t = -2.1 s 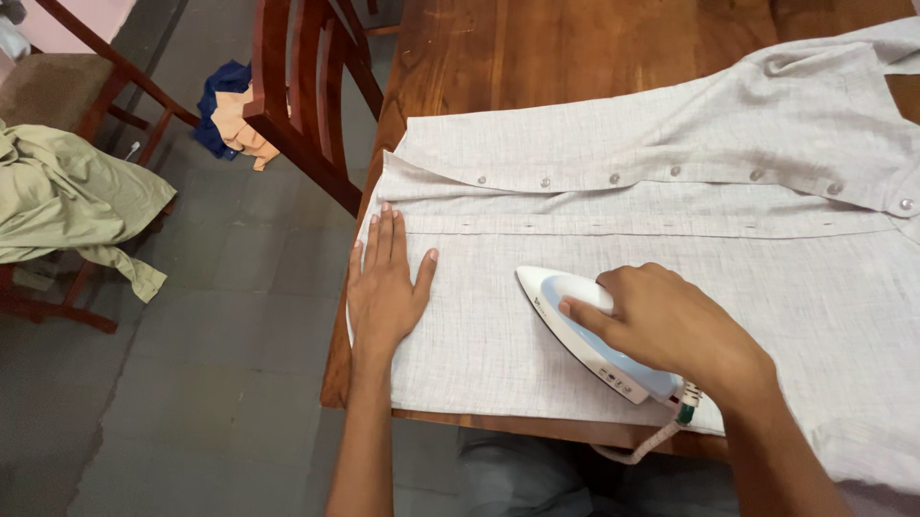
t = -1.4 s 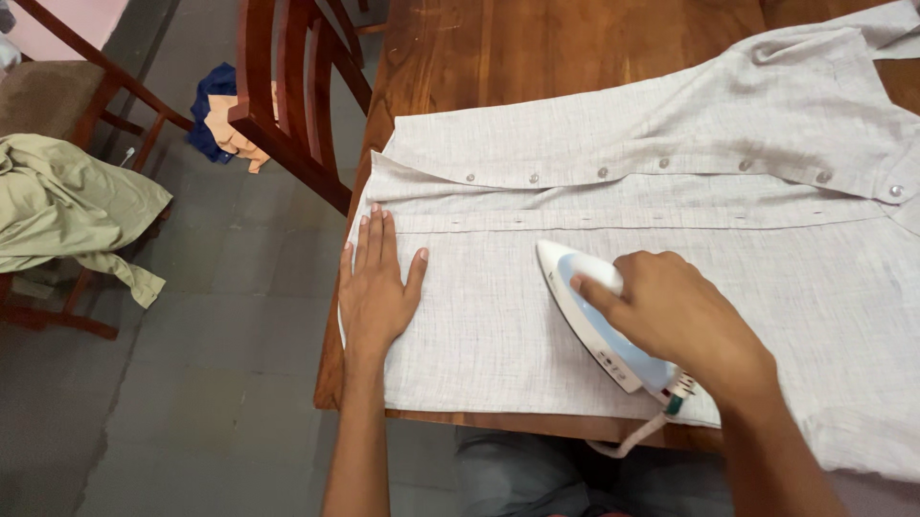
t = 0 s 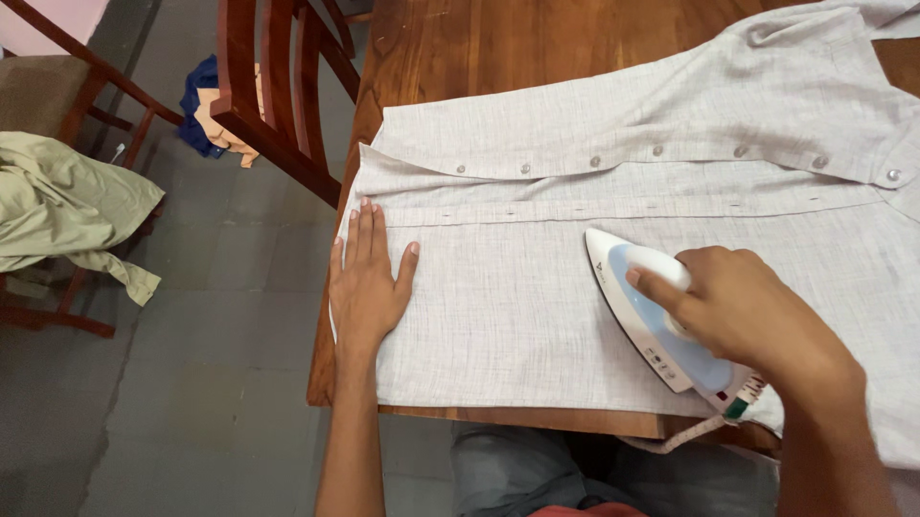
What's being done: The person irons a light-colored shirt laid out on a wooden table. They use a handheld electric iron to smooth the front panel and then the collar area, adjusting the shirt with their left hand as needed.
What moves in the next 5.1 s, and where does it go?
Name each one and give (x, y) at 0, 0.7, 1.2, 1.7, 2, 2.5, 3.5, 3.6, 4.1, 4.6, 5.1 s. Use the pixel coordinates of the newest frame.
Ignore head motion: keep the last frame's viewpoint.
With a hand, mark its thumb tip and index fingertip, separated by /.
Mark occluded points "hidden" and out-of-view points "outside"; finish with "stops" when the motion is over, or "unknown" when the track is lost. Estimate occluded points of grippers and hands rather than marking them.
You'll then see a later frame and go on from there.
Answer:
white and blue electric iron: (658, 316) (705, 308) (709, 309) (707, 319) (737, 309) (766, 316) (833, 301) (844, 299) (885, 292) (895, 294) (883, 293)
right hand: (638, 273)/(683, 315) (689, 267)/(741, 321) (689, 264)/(740, 319) (685, 280)/(737, 328) (721, 259)/(769, 319) (754, 269)/(805, 321) (835, 253)/(874, 320) (849, 248)/(880, 315) (897, 235)/(905, 284) (906, 237)/(917, 284) (899, 234)/(915, 280)

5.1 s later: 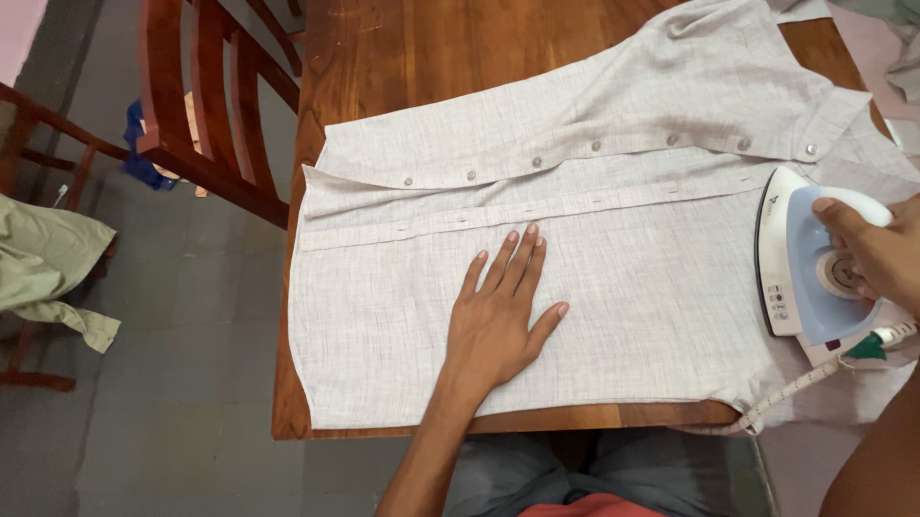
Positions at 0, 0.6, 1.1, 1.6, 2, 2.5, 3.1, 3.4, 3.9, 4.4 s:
white and blue electric iron: (816, 264) (794, 267) (776, 264) (710, 257) (691, 258) (724, 266) (724, 264) (727, 255) (696, 258) (681, 267)
light grey button-up shirt: (594, 215) (576, 230) (567, 226) (518, 227) (520, 233) (526, 226) (527, 225) (536, 217) (521, 223) (518, 224)
left hand: (566, 305)/(537, 242) (551, 311)/(521, 245) (539, 307)/(506, 242) (492, 303)/(457, 241) (475, 307)/(441, 247) (437, 149)/(424, 132) (382, 160)/(362, 129) (502, 217)/(476, 165) (497, 288)/(448, 220) (467, 300)/(413, 234)
right hand: (824, 208)/(843, 250) (797, 217)/(834, 264) (773, 210)/(809, 268) (698, 200)/(735, 252) (682, 204)/(719, 247) (720, 215)/(752, 271) (717, 212)/(754, 270) (723, 199)/(753, 266) (688, 210)/(717, 271) (670, 220)/(705, 281)

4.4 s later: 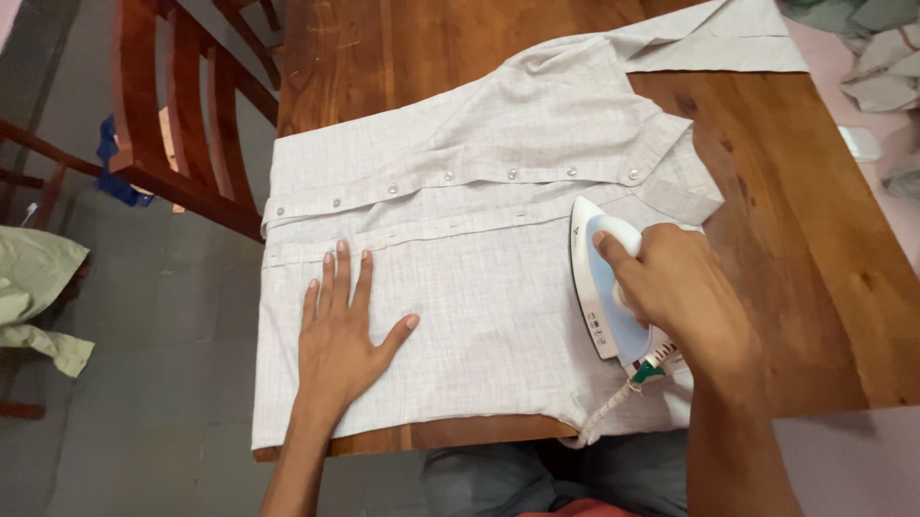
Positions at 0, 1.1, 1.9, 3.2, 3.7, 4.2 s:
white and blue electric iron: (615, 284) (770, 350) (787, 365) (781, 298) (803, 313) (819, 349)
light grey button-up shirt: (467, 241) (490, 241) (499, 239) (486, 247) (503, 239) (508, 237)
left hand: (417, 317)/(363, 253) (695, 356)/(678, 240) (739, 223)/(720, 211) (700, 213)/(686, 213) stops
right hand: (602, 239)/(640, 298) (766, 304)/(812, 373) (779, 319)/(834, 388) (771, 269)/(829, 303) (788, 287)/(867, 334) (812, 352)/outside

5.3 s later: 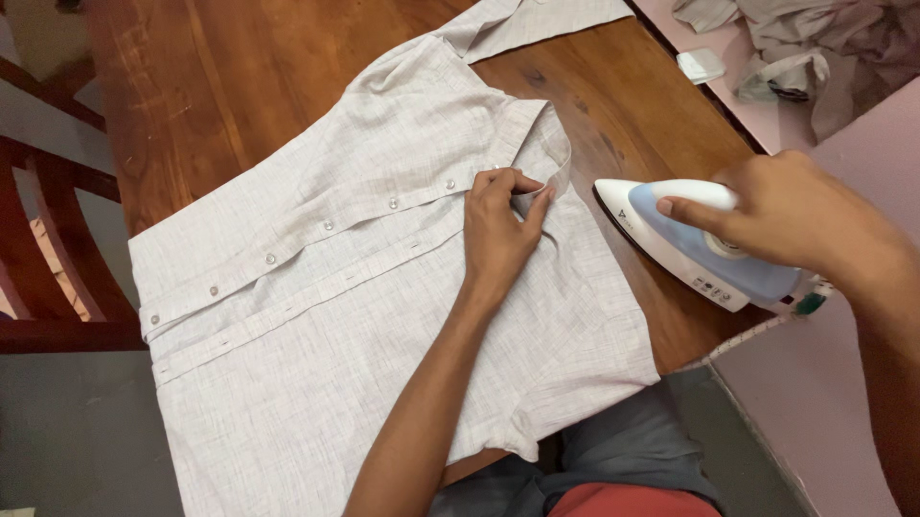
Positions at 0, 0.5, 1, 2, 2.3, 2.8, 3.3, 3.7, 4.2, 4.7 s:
white and blue electric iron: (699, 241) (658, 255) (663, 248) (671, 268) (676, 270) (682, 252) (705, 241) stops
left hand: (550, 191)/(538, 192) (553, 193)/(539, 192) (554, 195)/(539, 193) (554, 198)/(547, 192) (551, 185)/(524, 157) (550, 186)/(535, 197) (561, 208)/(546, 177) (558, 222)/(550, 182) (568, 233)/(558, 174) (552, 206)/(536, 190)
right hand: (673, 212)/(746, 233) (634, 239)/(712, 246) (633, 218)/(704, 236) (647, 269)/(708, 243) (654, 273)/(720, 255) (653, 225)/(733, 238) (678, 209)/(750, 227) (677, 209)/(748, 228) (674, 216)/(749, 235) (675, 213)/(744, 228)

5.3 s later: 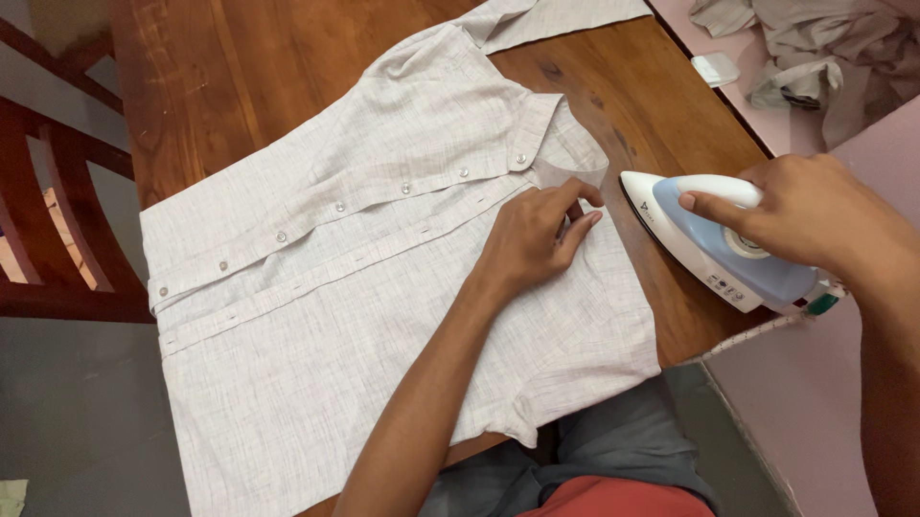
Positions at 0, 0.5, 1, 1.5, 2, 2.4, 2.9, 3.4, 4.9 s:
white and blue electric iron: (719, 241) (722, 241) (732, 235) (737, 230) (736, 206) (748, 181) (752, 202) (750, 206) (740, 215)
left hand: (598, 218)/(593, 204) (595, 214)/(595, 197) (582, 264)/(591, 234) (641, 373)/(612, 293) (651, 393)/(630, 325) (652, 382)/(634, 328) (643, 375)/(640, 353) (635, 367)/(632, 354) (508, 346)/(501, 346)
right hand: (692, 208)/(762, 228) (697, 204)/(761, 225) (707, 199)/(756, 230) (740, 195)/(748, 234) (787, 204)/(763, 241) (789, 213)/(758, 235) (779, 244)/(759, 241) (774, 252)/(757, 240) (770, 281)/(774, 240)

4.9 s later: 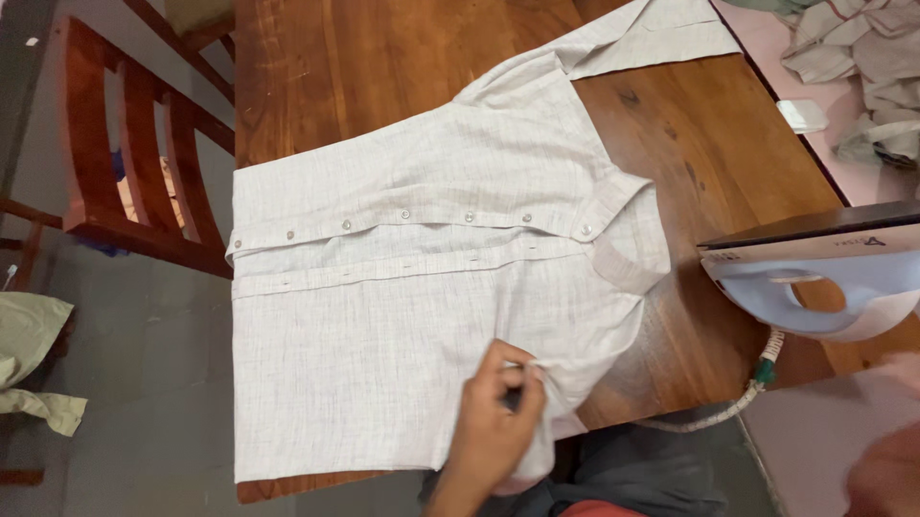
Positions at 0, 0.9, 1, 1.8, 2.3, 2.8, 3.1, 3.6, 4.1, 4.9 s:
light grey button-up shirt: (446, 273) (405, 283) (397, 286) (360, 290) (320, 274) (261, 311) (355, 236) (427, 235) (413, 230) (349, 260)
left hand: (538, 373)/(531, 373) (521, 371)/(512, 272) (506, 365)/(495, 268) (369, 357)/(321, 304) (143, 364)/(104, 389) outside (50, 110)/(24, 88) (311, 156)/(274, 120) (348, 381)/(305, 357) (142, 388)/(162, 378)
right hand: (824, 359)/(835, 317) (593, 302)/(539, 251) (599, 286)/(543, 229) (512, 182)/(545, 165) (490, 166)/(503, 148) (428, 146)/(494, 102) (400, 76)/(469, 2) (475, 142)/(506, 64) (528, 350)/(545, 343) (553, 302)/(551, 303)

